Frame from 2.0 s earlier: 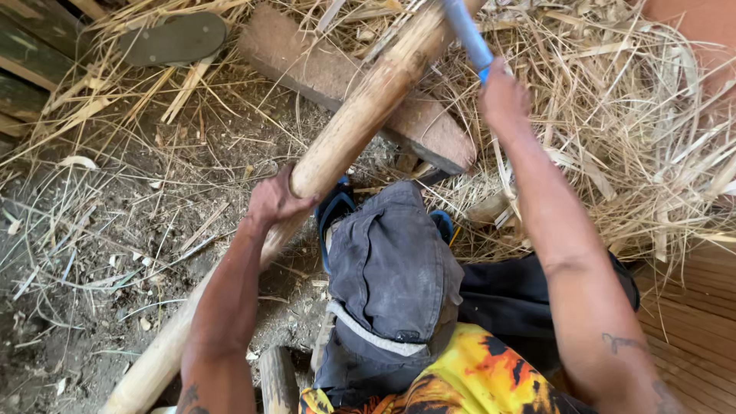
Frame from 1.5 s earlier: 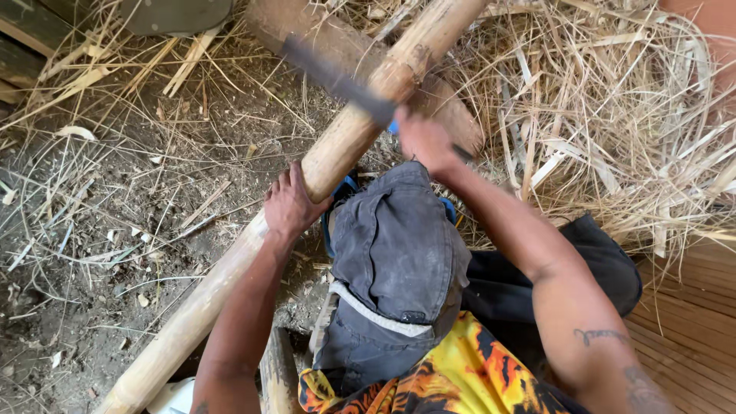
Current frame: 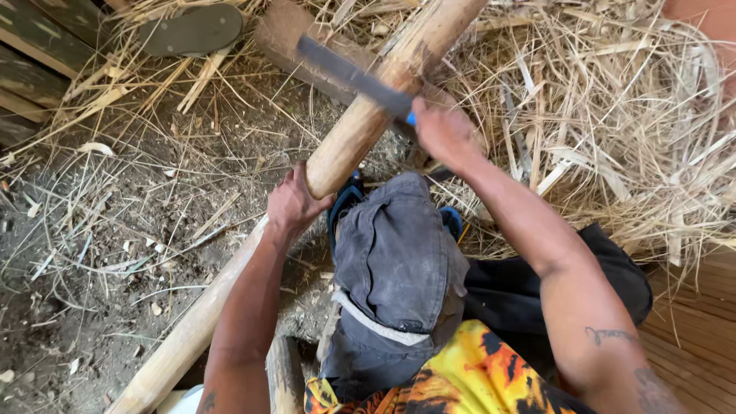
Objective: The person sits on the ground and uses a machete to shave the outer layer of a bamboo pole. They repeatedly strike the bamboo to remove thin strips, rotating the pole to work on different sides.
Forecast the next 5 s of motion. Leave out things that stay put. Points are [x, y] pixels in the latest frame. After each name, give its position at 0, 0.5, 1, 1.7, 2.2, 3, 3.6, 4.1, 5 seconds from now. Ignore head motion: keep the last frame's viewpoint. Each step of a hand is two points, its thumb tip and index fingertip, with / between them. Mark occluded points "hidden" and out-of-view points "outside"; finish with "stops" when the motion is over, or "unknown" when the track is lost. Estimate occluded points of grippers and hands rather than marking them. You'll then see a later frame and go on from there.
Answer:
long bamboo pole: [327, 171] [326, 179] [327, 182] [331, 176] [334, 175] [337, 176] [336, 176] [332, 176] [340, 178]
machete with blue handle: [375, 90] [492, 27] [341, 162] [410, 57] [570, 24] [389, 108] [450, 40] [397, 76] [404, 80]
left hand: [333, 195]/[300, 161] [330, 203]/[304, 168] [336, 208]/[301, 169] [341, 202]/[304, 168] [342, 202]/[306, 167] [345, 205]/[310, 167] [345, 204]/[311, 166] [342, 201]/[308, 166] [349, 213]/[312, 170]
right hand: [427, 118]/[430, 122] [512, 78]/[515, 63] [412, 141]/[417, 130] [456, 96]/[456, 91] [549, 65]/[566, 51] [437, 127]/[441, 133] [480, 75]/[482, 71] [440, 110]/[439, 103] [445, 136]/[446, 120]

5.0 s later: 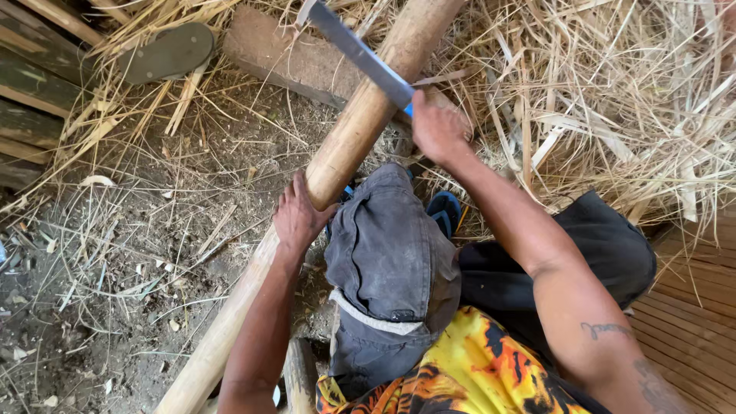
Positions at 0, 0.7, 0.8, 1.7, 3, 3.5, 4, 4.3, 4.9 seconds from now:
machete with blue handle: [375, 71] [342, 151] [374, 69] [351, 113] [404, 52] [339, 116] [350, 102] [408, 50] [420, 40]
left hand: [339, 211]/[298, 173] [332, 203]/[295, 171] [333, 201]/[297, 174] [324, 195]/[291, 168] [323, 197]/[296, 165] [329, 205]/[283, 168] stops
right hand: [424, 121]/[424, 105] [396, 147]/[394, 130] [412, 105]/[418, 96] [404, 123]/[413, 118] [439, 100]/[440, 87] [392, 137]/[395, 129] [414, 131]/[404, 125] [436, 75]/[432, 75] [435, 75]/[438, 78]

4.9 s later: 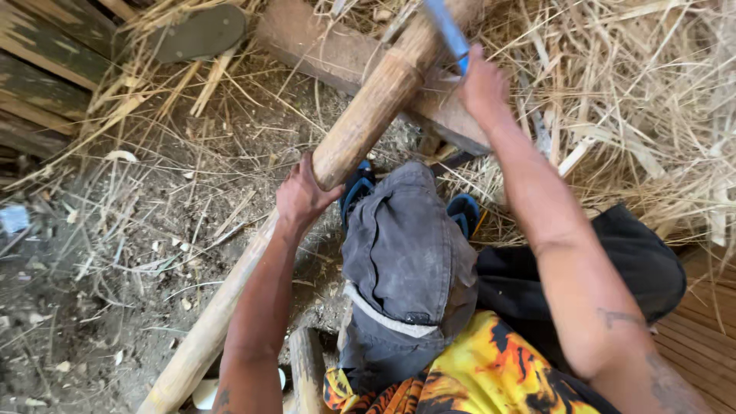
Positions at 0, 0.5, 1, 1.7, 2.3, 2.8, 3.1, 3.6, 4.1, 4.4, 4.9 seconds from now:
machete with blue handle: [449, 30] [417, 42] [416, 51] [405, 49] [364, 104] [446, 30] [350, 140] [372, 84] [342, 131] [380, 62] [420, 31]
right hand: [461, 67]/[464, 70] [452, 85]/[451, 74] [449, 102]/[454, 89] [452, 94]/[454, 83] [416, 132]/[414, 123] [474, 68]/[478, 62] [410, 140]/[405, 133] [430, 104]/[434, 103] [403, 135]/[403, 124] [422, 101]/[422, 102] [449, 74]/[453, 57]

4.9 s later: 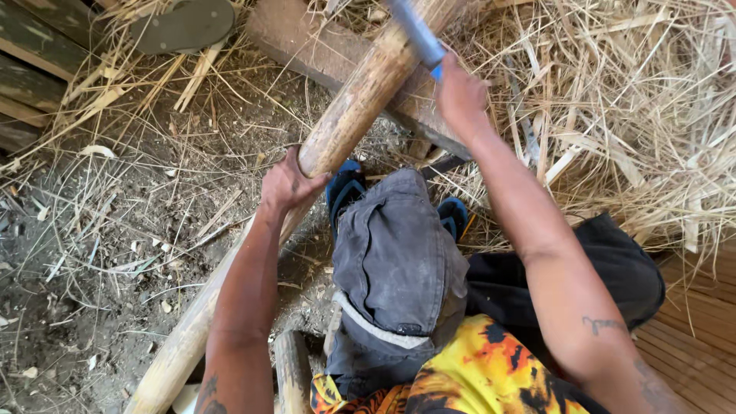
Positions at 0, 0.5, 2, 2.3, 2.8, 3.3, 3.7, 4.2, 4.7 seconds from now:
long bamboo pole: [319, 155] [318, 153] [326, 179] [327, 172] [330, 173] [320, 183] stops
machete with blue handle: [419, 33] [385, 55] [438, 82] [404, 84] [396, 71] [382, 115] [390, 92] [374, 106] [408, 85]
left hand: [329, 178]/[298, 149] [328, 174]/[297, 145] [330, 214]/[304, 161] [334, 206]/[300, 165] [338, 202]/[301, 163] [328, 212]/[291, 177] stops
right hand: [446, 77]/[450, 61] [439, 93]/[435, 81] [461, 147]/[475, 124] [441, 131]/[451, 116] [439, 125]/[443, 111] [437, 117]/[457, 108] [437, 136]/[440, 126] [429, 137]/[429, 113] [471, 118]/[471, 105]

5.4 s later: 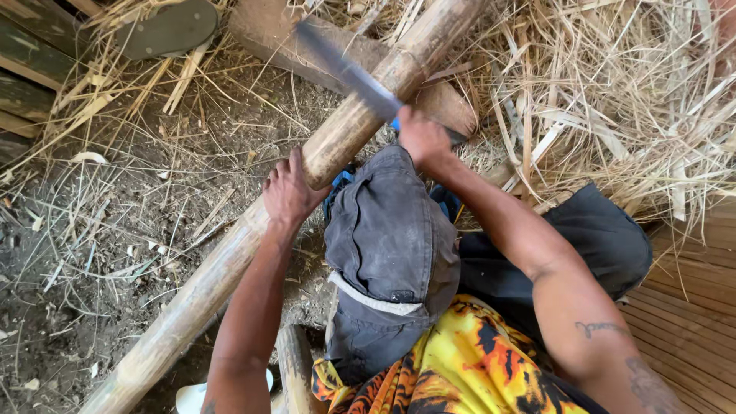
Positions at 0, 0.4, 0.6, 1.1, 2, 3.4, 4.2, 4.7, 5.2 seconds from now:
machete with blue handle: [363, 85] [382, 60] [361, 116] [357, 90] [455, 18] [337, 126] [446, 23] [399, 50] [498, 17]
right hand: [404, 126]/[411, 118] [423, 106]/[428, 94] [423, 113]/[425, 106] [399, 134]/[410, 117] [477, 57]/[477, 51] [388, 145]/[398, 133] [469, 66]/[473, 58] [436, 89]/[438, 81] [499, 54]/[507, 42]

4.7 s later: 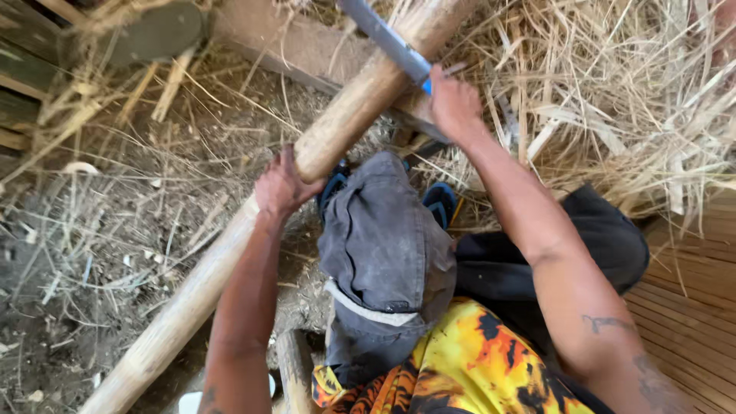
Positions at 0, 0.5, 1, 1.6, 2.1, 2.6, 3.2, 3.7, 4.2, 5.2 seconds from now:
machete with blue handle: [397, 48] [497, 14] [403, 52] [465, 20] [347, 112] [349, 126] [347, 121] [345, 133] [371, 72] [420, 34]
left hand: [323, 183]/[287, 144] [324, 185]/[290, 155] [324, 182]/[287, 142] [320, 186]/[287, 149] [332, 192]/[293, 151] [328, 190]/[292, 151] [327, 184]/[289, 147] [325, 183]/[288, 144] [322, 180]/[293, 151] [325, 192]/[306, 156]
right hand: [434, 88]/[437, 80] [499, 51]/[507, 39] [438, 94]/[440, 81] [481, 63]/[485, 54] [410, 123]/[410, 109] [409, 137]/[408, 132] [410, 129]/[412, 125] [394, 133]/[403, 133] [420, 114]/[422, 107] [446, 78]/[452, 66]

